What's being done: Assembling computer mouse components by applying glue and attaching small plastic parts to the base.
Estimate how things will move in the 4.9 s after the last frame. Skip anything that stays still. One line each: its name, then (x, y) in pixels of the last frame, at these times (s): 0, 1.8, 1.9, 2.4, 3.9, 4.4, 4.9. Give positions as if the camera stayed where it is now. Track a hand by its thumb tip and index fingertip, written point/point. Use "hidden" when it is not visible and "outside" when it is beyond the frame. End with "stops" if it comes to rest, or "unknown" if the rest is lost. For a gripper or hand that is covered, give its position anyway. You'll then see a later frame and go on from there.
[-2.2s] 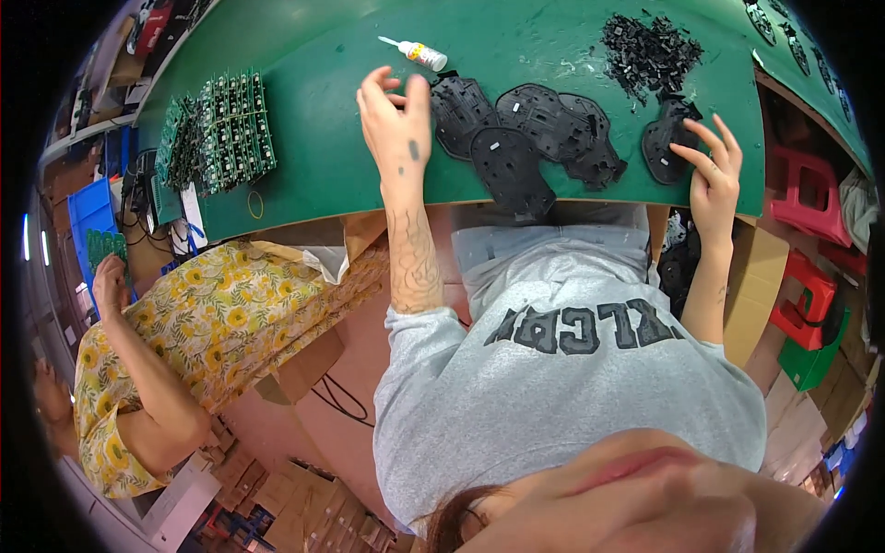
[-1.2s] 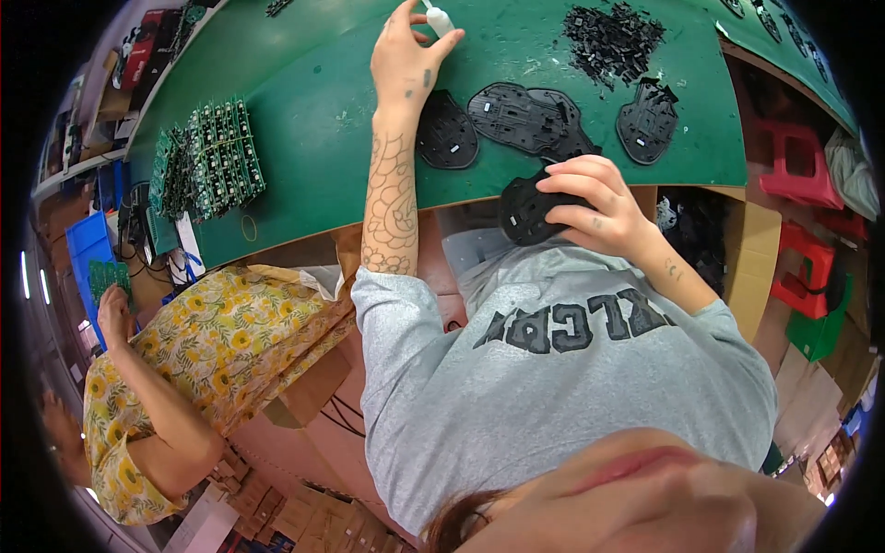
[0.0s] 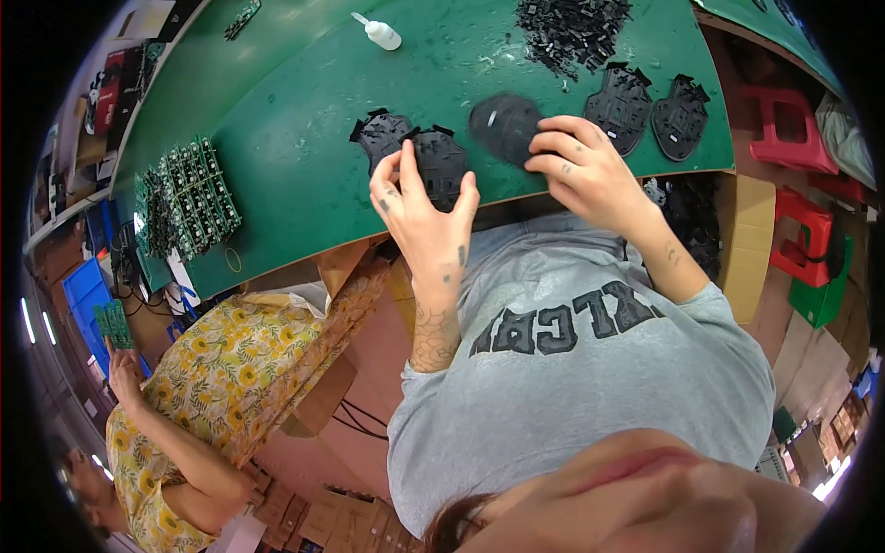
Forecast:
black mouse base: (438, 166) (469, 132) stops
black mouse base: (509, 129) (541, 153) stops
small black plastic part: hidden (700, 130) (703, 134) (680, 146) hidden hidden hidden
left hand: (465, 179)/(407, 143) (650, 200)/(675, 169) (649, 199)/(676, 168) (649, 196)/(675, 163) (667, 200)/(685, 171) (671, 195)/(691, 163) (650, 225)/(671, 186)
right hand: (547, 180)/(539, 161) (701, 138)/(699, 129) (705, 140)/(703, 129) (687, 155)/(688, 143) (593, 74)/(600, 69) (589, 74)/(592, 65) (569, 79)/(573, 71)

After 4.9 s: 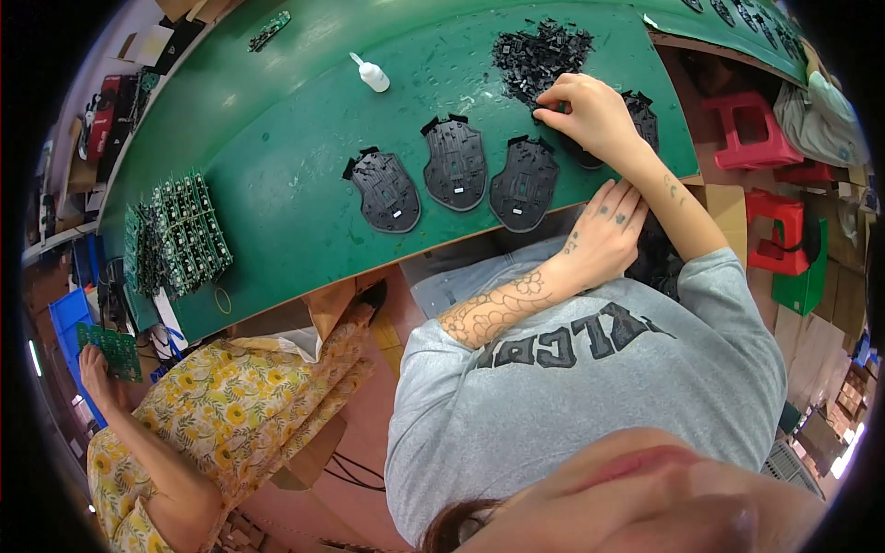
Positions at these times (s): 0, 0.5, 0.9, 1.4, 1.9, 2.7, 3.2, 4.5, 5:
left hand: (630, 238)/(645, 198) (589, 211)/(596, 173) (582, 204)/(592, 171) (581, 206)/(593, 176) (582, 207)/(600, 180) (584, 205)/(599, 178) (567, 227)/(590, 209) (545, 225)/(550, 203) (543, 222)/(552, 203)
right hand: (543, 110)/(547, 102) (594, 116)/(594, 113) (633, 135)/(633, 127) (624, 148)/(617, 139) (618, 161)/(615, 152) (610, 151)/(613, 144) (541, 114)/(535, 104) (558, 184)/(555, 174) (559, 187)/(558, 179)

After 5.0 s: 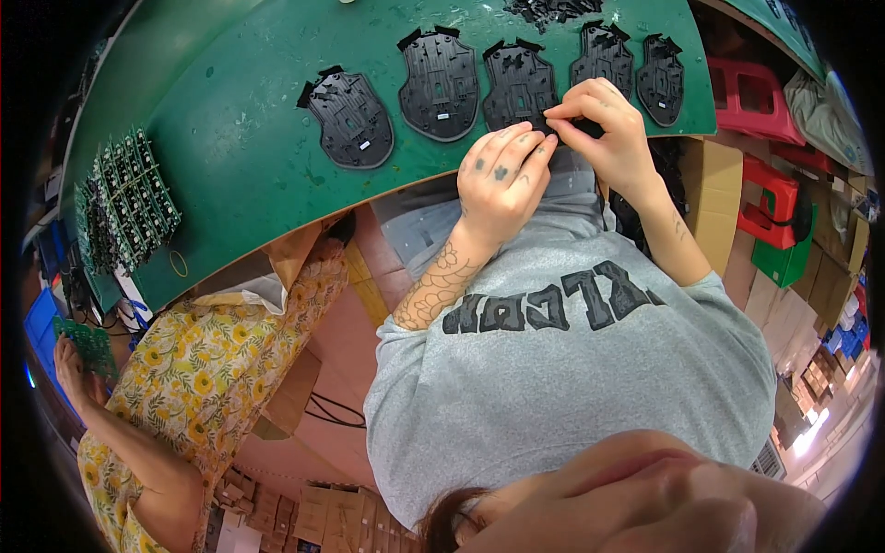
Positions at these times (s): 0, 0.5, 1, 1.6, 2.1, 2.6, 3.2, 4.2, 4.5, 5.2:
left hand: (535, 159)/(548, 140) (533, 158)/(549, 139) (537, 164)/(555, 140) (493, 165)/(499, 137) (481, 160)/(475, 125) (483, 160)/(473, 124) (481, 157)/(474, 121) (419, 173)/(400, 143) stops
right hand: (557, 122)/(557, 114) (535, 63)/(537, 52) outside (480, 65)/(478, 55) (481, 94)/(483, 88) (480, 97)/(485, 88) outside (401, 112)/(396, 105) (401, 115)/(398, 105) (394, 118)/(389, 106)

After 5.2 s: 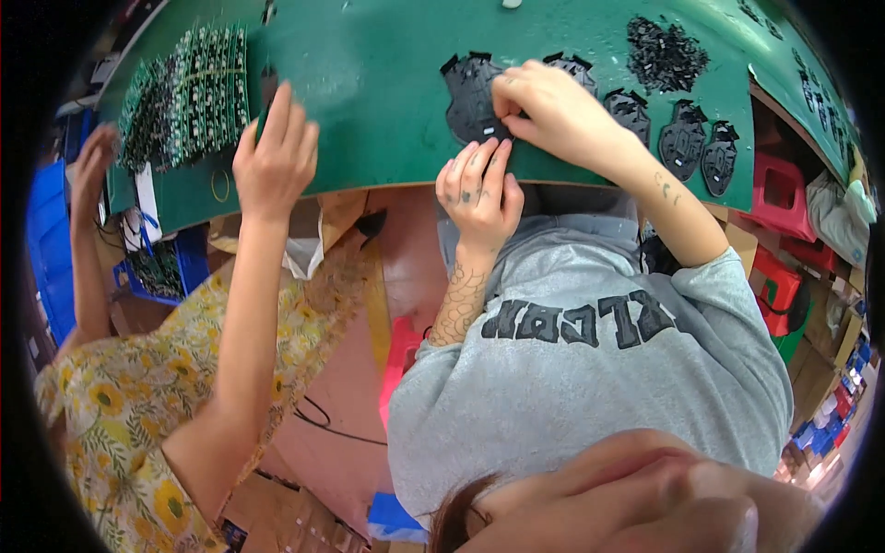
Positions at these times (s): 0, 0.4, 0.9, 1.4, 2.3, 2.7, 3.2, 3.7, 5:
white glue bottle: (512, 3) outside (595, 98) (554, 132) (630, 153) (625, 151) (678, 184) (672, 189) (663, 185)
left hand: (508, 176)/(504, 144) (507, 174)/(502, 142) (508, 173)/(505, 142) (508, 174)/(506, 143) (567, 192)/(577, 164) (566, 190)/(574, 163) (578, 210)/(597, 191) (587, 210)/(608, 194) (583, 216)/(605, 198)
right hand: (509, 122)/(510, 110) (512, 1)/outside (578, 91)/(572, 84) (521, 121)/(539, 119) (604, 134)/(617, 136) (598, 134)/(614, 136) (662, 162)/(667, 170) (656, 168)/(662, 177) (645, 165)/(655, 173)

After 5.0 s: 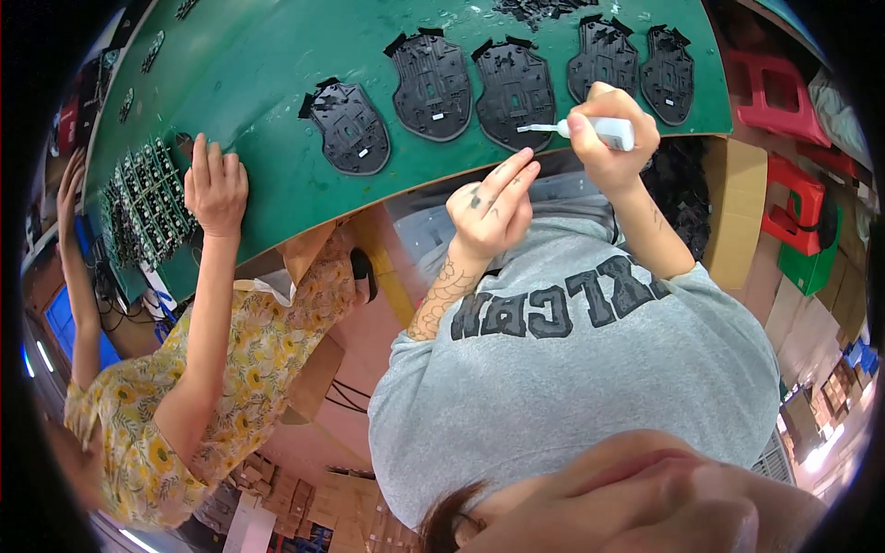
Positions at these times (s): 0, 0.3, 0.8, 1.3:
white glue bottle: (599, 131) (599, 133) (668, 122) (679, 123)
left hand: (518, 189)/(533, 165) (517, 187)/(532, 165) (540, 196)/(562, 176) (595, 194)/(610, 151)
right hand: (564, 116)/(582, 121) (564, 114)/(582, 121) (654, 99)/(658, 109) (660, 95)/(666, 113)

